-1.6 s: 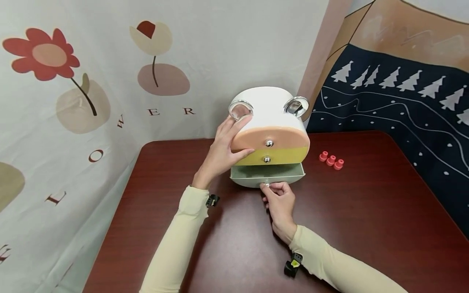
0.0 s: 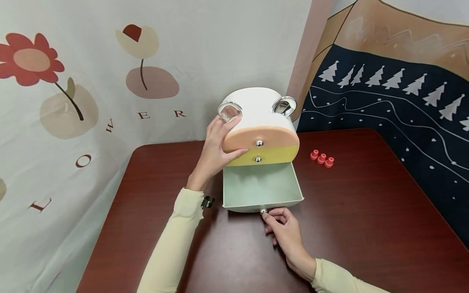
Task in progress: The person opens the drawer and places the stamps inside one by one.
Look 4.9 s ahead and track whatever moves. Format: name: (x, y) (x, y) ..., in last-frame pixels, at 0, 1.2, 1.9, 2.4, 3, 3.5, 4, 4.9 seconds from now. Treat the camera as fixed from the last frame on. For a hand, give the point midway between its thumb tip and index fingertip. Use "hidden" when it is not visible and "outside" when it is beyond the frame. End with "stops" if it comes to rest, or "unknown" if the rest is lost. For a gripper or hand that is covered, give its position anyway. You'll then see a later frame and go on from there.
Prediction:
small red stamp: (329, 162) (329, 162) (329, 162) (328, 162) (329, 166) (330, 175) (326, 180) (279, 177)
right hand: (261, 216) (316, 171) (326, 156) (325, 159) (325, 163) (328, 173) (323, 178) (276, 175)

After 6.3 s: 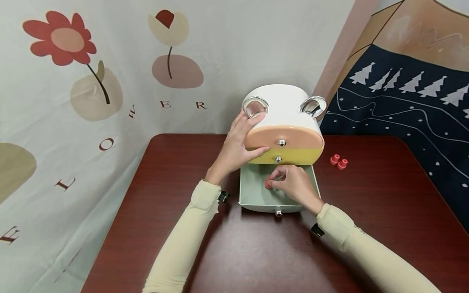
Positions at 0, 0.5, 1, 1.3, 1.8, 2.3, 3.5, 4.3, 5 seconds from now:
small red stamp: (342, 164) (342, 164) (342, 164) (342, 164) (342, 164) (342, 164) (342, 164) (342, 165) (346, 174)
right hand: (263, 183) (264, 183) (274, 178) (284, 173) (303, 166) (316, 164) (332, 163) (338, 163) (341, 171)

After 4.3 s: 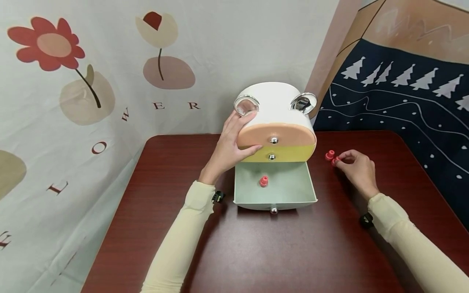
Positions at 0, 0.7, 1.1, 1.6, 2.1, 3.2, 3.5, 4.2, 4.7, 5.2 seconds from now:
small red stamp: (336, 161) (340, 170) (339, 173) (331, 171) (318, 169) (280, 174) (278, 177) stops
right hand: (332, 159) (335, 167) (336, 169) (328, 168) (314, 167) (274, 175) (271, 178) (271, 178) (282, 171) (301, 161)

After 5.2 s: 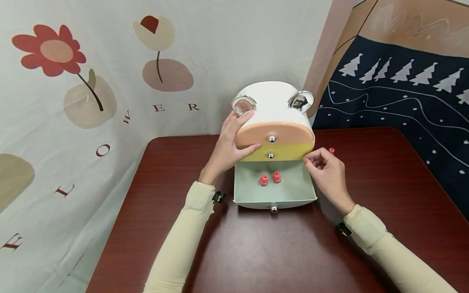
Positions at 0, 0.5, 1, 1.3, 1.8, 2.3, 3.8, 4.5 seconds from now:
small red stamp: (331, 151) (331, 151) (331, 151) (331, 151) (330, 151) (331, 153) (323, 166) (318, 165)
right hand: (300, 159) (310, 151) (313, 151) (317, 151) (322, 151) (327, 148) (319, 165) (314, 163)

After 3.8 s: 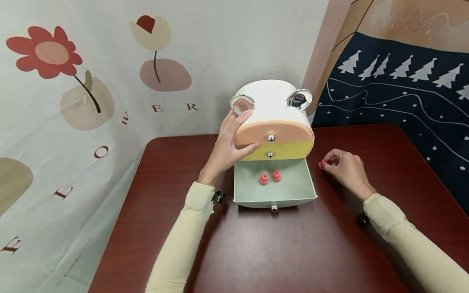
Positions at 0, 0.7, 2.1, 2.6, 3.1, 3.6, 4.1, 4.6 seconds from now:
small red stamp: (322, 164) (318, 164) (276, 182) (271, 186) stops
right hand: (318, 163) (314, 162) (274, 183) (265, 186) (264, 189) (274, 189) (268, 211) (266, 211)

